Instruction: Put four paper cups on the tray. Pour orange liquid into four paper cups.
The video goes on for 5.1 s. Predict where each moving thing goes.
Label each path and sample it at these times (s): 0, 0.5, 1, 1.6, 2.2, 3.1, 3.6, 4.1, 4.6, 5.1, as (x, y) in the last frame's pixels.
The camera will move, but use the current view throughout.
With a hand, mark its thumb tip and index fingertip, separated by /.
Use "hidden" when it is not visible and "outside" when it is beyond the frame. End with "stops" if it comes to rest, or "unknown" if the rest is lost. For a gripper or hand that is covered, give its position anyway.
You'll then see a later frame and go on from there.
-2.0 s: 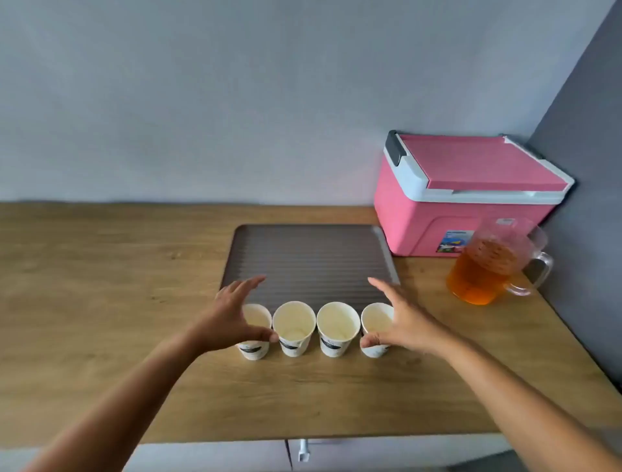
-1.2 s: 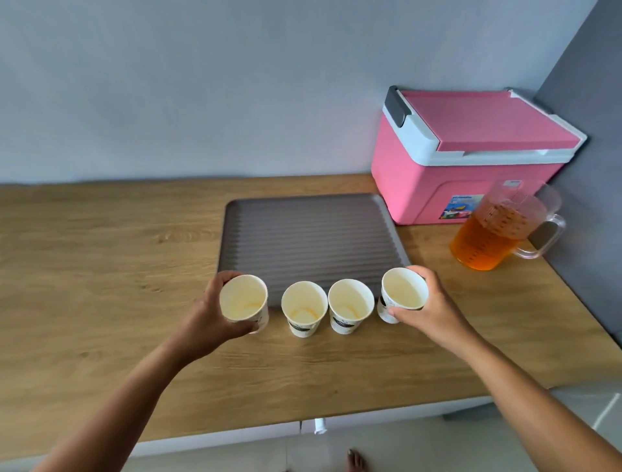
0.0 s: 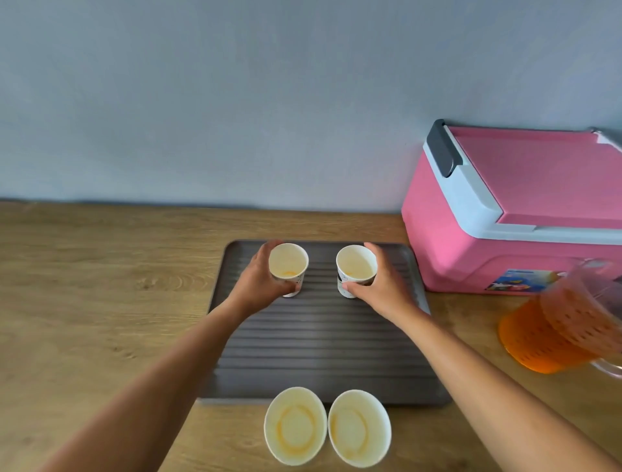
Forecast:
white paper cup: (295, 426) (295, 426) (295, 426) (280, 377) (286, 334) stops
white paper cup: (360, 428) (360, 428) (360, 428) (375, 382) (366, 333) (353, 326) stops
clear plastic measuring pitcher: (564, 322) (564, 322) (564, 322) (564, 322) (564, 322) (564, 322) (564, 322) (568, 324) (548, 335) (503, 347)
left hand: (299, 286)/(284, 243) (273, 308)/(232, 267) outside/(282, 366) (293, 416)/(277, 352) (299, 362)/(278, 312) (451, 366)/(457, 350) outside/(583, 271) outside/(580, 260) (587, 308)/(561, 281) (447, 367)/(387, 293)
right hand: (343, 286)/(364, 245) (363, 321)/(405, 267) outside/(362, 385) (360, 417)/(383, 363) (347, 358)/(377, 320) (604, 409)/(581, 390) outside outside outside/(618, 304) (599, 307)/(569, 321)

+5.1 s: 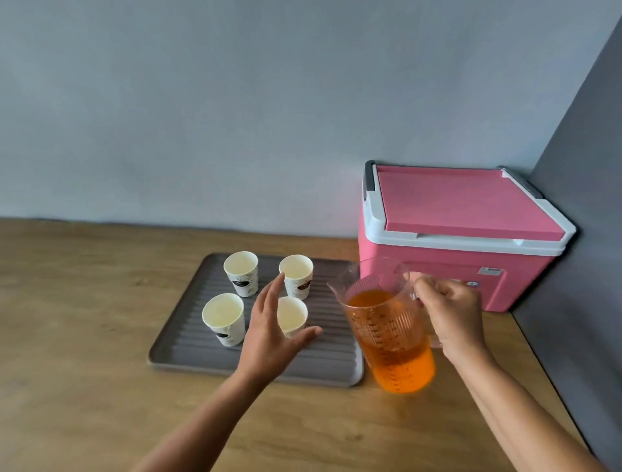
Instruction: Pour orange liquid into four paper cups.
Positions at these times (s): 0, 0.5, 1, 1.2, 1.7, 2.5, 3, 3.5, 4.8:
clear plastic measuring pitcher: (387, 328) (369, 338) (362, 331) (361, 329) (364, 324) (366, 321) stops
left hand: (323, 330)/(285, 274) (300, 337)/(277, 304) (294, 335)/(278, 297) (295, 334)/(280, 294) (296, 333)/(281, 294) stops
right hand: (417, 278)/(412, 296) (377, 281)/(376, 303) (362, 278)/(349, 283) (357, 277)/(345, 283) (351, 275)/(358, 282) (352, 271)/(351, 280) (353, 273)/(352, 281) (354, 273)/(354, 282) (351, 270)/(350, 276)

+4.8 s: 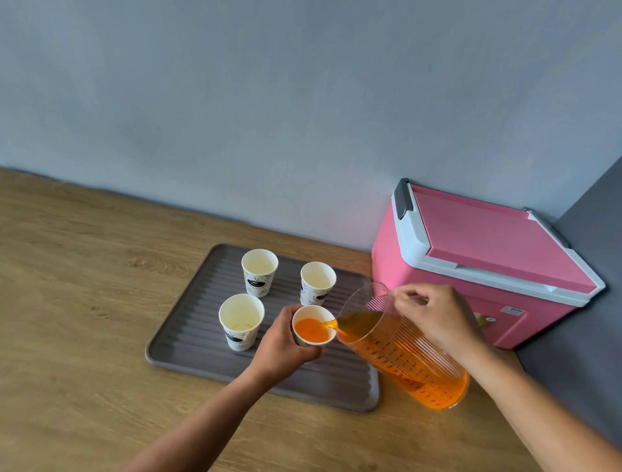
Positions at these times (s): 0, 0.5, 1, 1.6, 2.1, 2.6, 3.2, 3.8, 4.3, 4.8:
white paper cup: (241, 321) (241, 321) (241, 321) (241, 321) (241, 321) (241, 321) (241, 321) (241, 322) (253, 304) (251, 309)
clear plastic measuring pitcher: (402, 346) (403, 348) (404, 348) (404, 349) (400, 351) (401, 352) (387, 344) (367, 327) (361, 317) (359, 317)
left hand: (325, 350)/(307, 309) (326, 350)/(307, 309) (327, 350)/(309, 310) (327, 350)/(308, 310) (325, 347)/(307, 308) (321, 349)/(301, 310) (301, 330)/(282, 280) (261, 334)/(233, 301) (273, 324)/(250, 275) (274, 330)/(249, 280)
right hand: (397, 294)/(392, 299) (397, 295)/(392, 300) (399, 297)/(395, 302) (397, 296)/(393, 302) (404, 299)/(399, 303) (428, 295)/(423, 313) (410, 279)/(411, 310) (374, 258)/(367, 271) (356, 247)/(352, 263) (344, 251)/(342, 261)

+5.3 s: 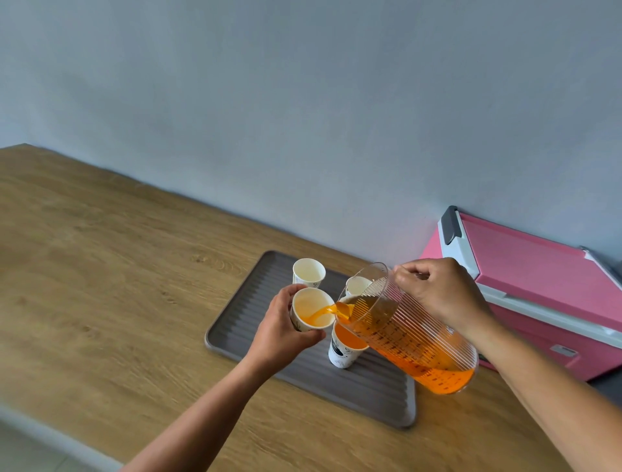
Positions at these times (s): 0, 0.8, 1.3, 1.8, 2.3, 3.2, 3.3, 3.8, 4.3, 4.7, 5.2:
right hand: (393, 266)/(392, 275) (394, 269)/(392, 272) (392, 268)/(392, 273) (389, 270)/(390, 272) (388, 271)/(389, 274) (391, 273)/(391, 275) (391, 273)/(391, 275) (392, 275)/(391, 278) (393, 276)/(392, 282) (398, 279)/(395, 284) (412, 271)/(404, 281)

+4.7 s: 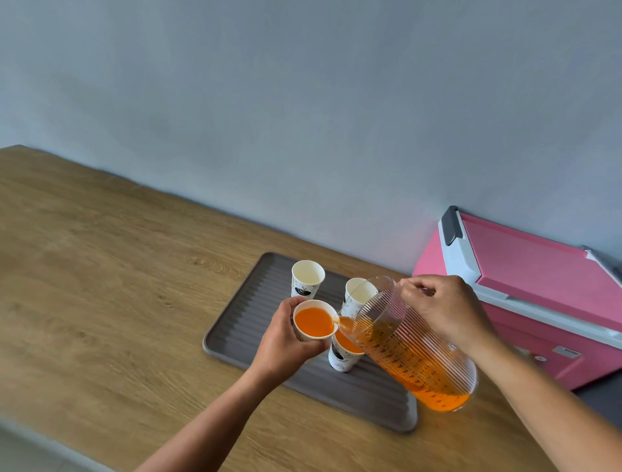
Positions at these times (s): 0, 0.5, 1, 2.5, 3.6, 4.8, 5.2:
white paper cup: (307, 278) (307, 278) (307, 278) (319, 259) (337, 271) stops
white paper cup: (315, 322) (304, 316) (296, 323) stops
clear plastic measuring pitcher: (409, 345) (404, 337) (409, 341) (416, 317) (416, 298) stops
left hand: (330, 343)/(306, 300) (317, 335)/(297, 296) (307, 340)/(290, 303) (328, 275)/(316, 241) (344, 289)/(337, 251) stops
right hand: (399, 283)/(396, 287) (413, 274)/(405, 284) (420, 278)/(411, 287) (427, 259)/(425, 281) (409, 235)/(418, 257) (402, 234)/(406, 255) (404, 233)/(414, 255)

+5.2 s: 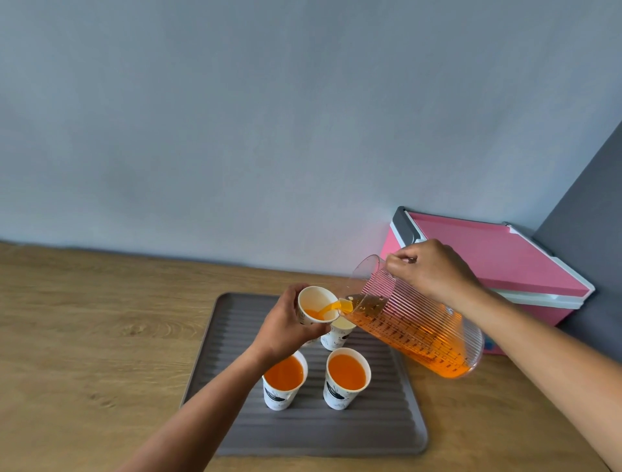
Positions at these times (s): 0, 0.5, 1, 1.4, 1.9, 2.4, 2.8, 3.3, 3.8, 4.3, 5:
clear plastic measuring pitcher: (413, 318) (415, 318) (415, 317) (414, 317) (412, 315) (411, 315) (414, 318) (414, 318) (411, 317) (410, 318) (401, 328)
right hand: (385, 254)/(405, 278) (386, 254)/(406, 278) (386, 254)/(405, 278) (383, 254)/(400, 279) (381, 254)/(394, 275) (379, 255)/(386, 273) (380, 255)/(398, 277) (382, 256)/(390, 276) (380, 256)/(394, 279) (380, 257)/(392, 276) (394, 266)/(401, 292)

